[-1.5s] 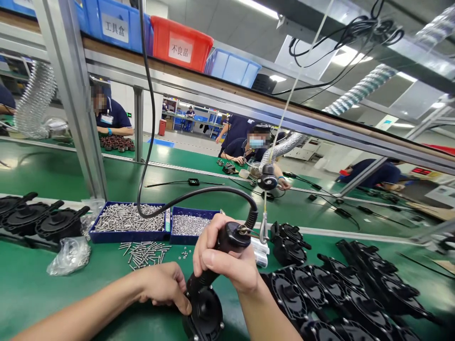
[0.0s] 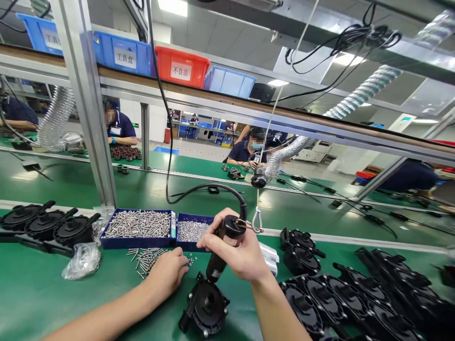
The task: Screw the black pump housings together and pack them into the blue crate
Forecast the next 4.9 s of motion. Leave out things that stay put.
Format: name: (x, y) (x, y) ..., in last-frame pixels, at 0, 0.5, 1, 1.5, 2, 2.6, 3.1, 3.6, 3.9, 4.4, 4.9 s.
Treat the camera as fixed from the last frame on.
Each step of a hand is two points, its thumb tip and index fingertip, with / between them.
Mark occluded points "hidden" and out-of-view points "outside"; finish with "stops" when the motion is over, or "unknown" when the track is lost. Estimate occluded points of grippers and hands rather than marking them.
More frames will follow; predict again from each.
black electric screwdriver: (224, 246) (223, 243) (226, 246) (226, 245) (221, 258) (212, 258) (212, 256) (213, 257) (230, 261) (244, 274) (233, 267)
black pump housing: (207, 307) (207, 307) (207, 304) (207, 304) (209, 307) (207, 307) (210, 309) (210, 310) (207, 299) (203, 287) (203, 290)
left hand: (185, 267)/(185, 273) (185, 304)/(182, 301) (195, 316)/(185, 303) (190, 316)/(189, 300) (192, 321)/(192, 317) (194, 320)/(192, 311) (206, 330)/(213, 283) (208, 326)/(216, 283) (210, 307)/(211, 263) (204, 289)/(210, 264) (205, 288)/(210, 264)
right hand: (203, 231)/(213, 230) (206, 226)/(215, 226) (206, 247)/(210, 243) (210, 234)/(215, 234) (207, 243)/(214, 241) (190, 257)/(199, 248) (191, 260)/(198, 244) (191, 240)/(201, 238) (215, 240)/(225, 236) (229, 285)/(228, 259) (228, 300)/(222, 270)

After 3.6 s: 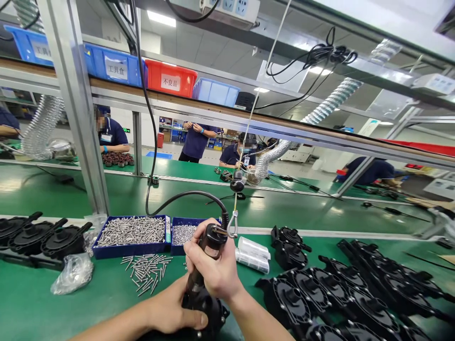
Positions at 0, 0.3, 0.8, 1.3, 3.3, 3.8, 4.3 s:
black electric screwdriver: (206, 256) (221, 257) (233, 268) (224, 263) (224, 220) stops
black pump housing: (206, 311) (203, 301) (200, 290) (201, 293) hidden hidden hidden
roll of silver labels: (253, 255) (253, 255) (253, 255) (253, 255) (250, 253) (218, 273) (217, 269)
left hand: (205, 327)/(211, 284) (206, 308)/(206, 265) (200, 291)/(205, 266) (201, 290)/(206, 266) unknown
right hand: (185, 241)/(195, 239) (208, 239)/(216, 235) (220, 280)/(220, 256) (221, 294)/(215, 268) (247, 275)/(240, 263) (219, 295)/(219, 265) (244, 270)/(243, 261)

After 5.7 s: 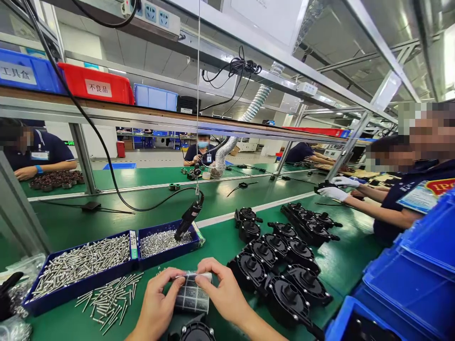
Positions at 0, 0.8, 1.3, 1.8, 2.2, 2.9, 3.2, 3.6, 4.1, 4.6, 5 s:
black pump housing: (196, 333) (196, 333) (196, 333) (196, 333) (196, 333) (196, 333) (196, 333) (196, 333) outside (193, 324) (192, 324)
roll of silver labels: (191, 294) (197, 290) (194, 283) (192, 283) (186, 288) (190, 288) (195, 289) (202, 285) stops
small silver label: hidden hidden hidden hidden hidden hidden hidden hidden (221, 320) (199, 340) outside
small silver label: hidden hidden hidden hidden hidden hidden hidden hidden (238, 258) (217, 262) (213, 264)
left hand: (185, 276)/(188, 276) (197, 294)/(195, 288) (188, 278)/(189, 280) (189, 276)/(186, 285) (191, 277)/(187, 279) (186, 272)/(185, 281) (188, 276)/(187, 274) (188, 298)/(195, 283) (196, 299)/(190, 258) (193, 282)/(189, 251) (193, 283)/(189, 253)
right hand: (197, 277)/(198, 277) (203, 280)/(200, 258) (204, 276)/(209, 248) (204, 275)/(209, 248) (207, 286)/(204, 276) (207, 283)/(207, 271) (202, 279)/(211, 248) (206, 263)/(216, 236) (232, 312)/(245, 266) (207, 326)/(222, 270) (205, 332)/(220, 275)

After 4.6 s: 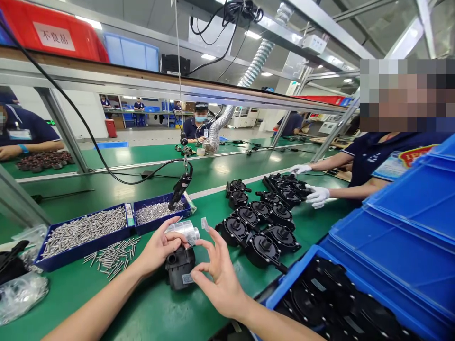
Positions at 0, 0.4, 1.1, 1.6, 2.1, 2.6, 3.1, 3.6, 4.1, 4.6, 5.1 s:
black pump housing: (181, 267) (181, 268) (182, 268) (182, 270) (159, 301) (145, 315) stops
black pump housing: (234, 230) (234, 230) (234, 230) (234, 230) (231, 230) (183, 282) (193, 282) (194, 290) (188, 283) (183, 274) (182, 273)
small silver label: hidden hidden hidden hidden hidden hidden (206, 260) (201, 263) (204, 271) (189, 286) (187, 286)
small silver label: (205, 224) (201, 225) (213, 218) hidden hidden hidden (226, 219) (217, 222) (221, 222) hidden hidden
left hand: (183, 240)/(181, 218) (183, 241)/(181, 219) (183, 240)/(183, 219) (185, 242)/(184, 220) (155, 325)/(189, 272) (169, 310)/(188, 234) (182, 301)/(192, 233) (199, 278)/(196, 233) (188, 260)/(189, 236) (186, 245)/(179, 230) (186, 245)/(179, 230)
right hand: (194, 269)/(209, 229) (193, 274)/(206, 233) (204, 259)/(212, 230) (186, 280)/(202, 233) (235, 221)/(248, 203) (183, 268)/(196, 214) (213, 252)/(229, 226) (207, 254)/(219, 226) (211, 260)/(224, 227) (195, 278)/(204, 238) (193, 279)/(202, 241)

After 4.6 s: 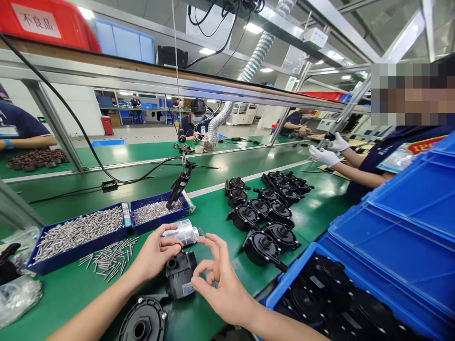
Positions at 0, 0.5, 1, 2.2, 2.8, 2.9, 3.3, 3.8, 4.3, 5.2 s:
black pump housing: (182, 275) (182, 274) (185, 280) hidden (190, 292) stops
black pump housing: (262, 247) (262, 247) (262, 247) (207, 259) (204, 246) (204, 246) (204, 246) (204, 244) (220, 278) (220, 281)
black pump housing: (245, 216) (245, 216) (245, 216) (245, 216) (245, 216) (245, 216) (245, 216) (245, 216) (245, 216) (207, 232)
left hand: (185, 245)/(178, 230) (185, 245)/(178, 229) (186, 249)/(178, 233) (202, 236)/(200, 210) (204, 226)/(198, 209) (204, 225)/(197, 210) (203, 225)/(197, 210) (203, 225)/(197, 210) (213, 270)/(221, 232) (213, 249)/(216, 202)
right hand: (195, 280)/(204, 238) (192, 280)/(201, 242) (183, 296)/(199, 237) (200, 245)/(223, 197) (214, 253)/(222, 223) (212, 252)/(220, 222) (213, 252)/(220, 222) (214, 251)/(224, 221) (221, 301)/(222, 235) (208, 215)/(217, 190)

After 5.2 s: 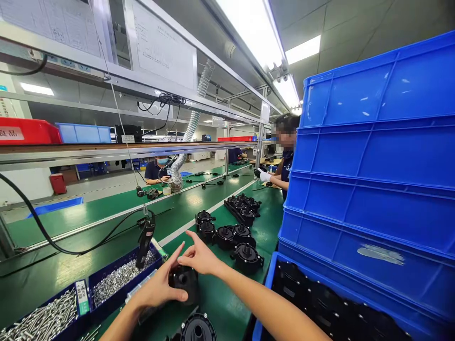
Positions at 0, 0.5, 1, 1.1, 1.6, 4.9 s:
black pump housing: (197, 331) (197, 331) (197, 331) (197, 331) (197, 331) outside
left hand: (187, 299)/(184, 244) (183, 286)/(181, 247) stops
right hand: (179, 261)/(185, 231) (187, 282)/(196, 292) (186, 277)/(192, 291) (186, 278)/(192, 291) (187, 281)/(192, 291) outside/(177, 322)

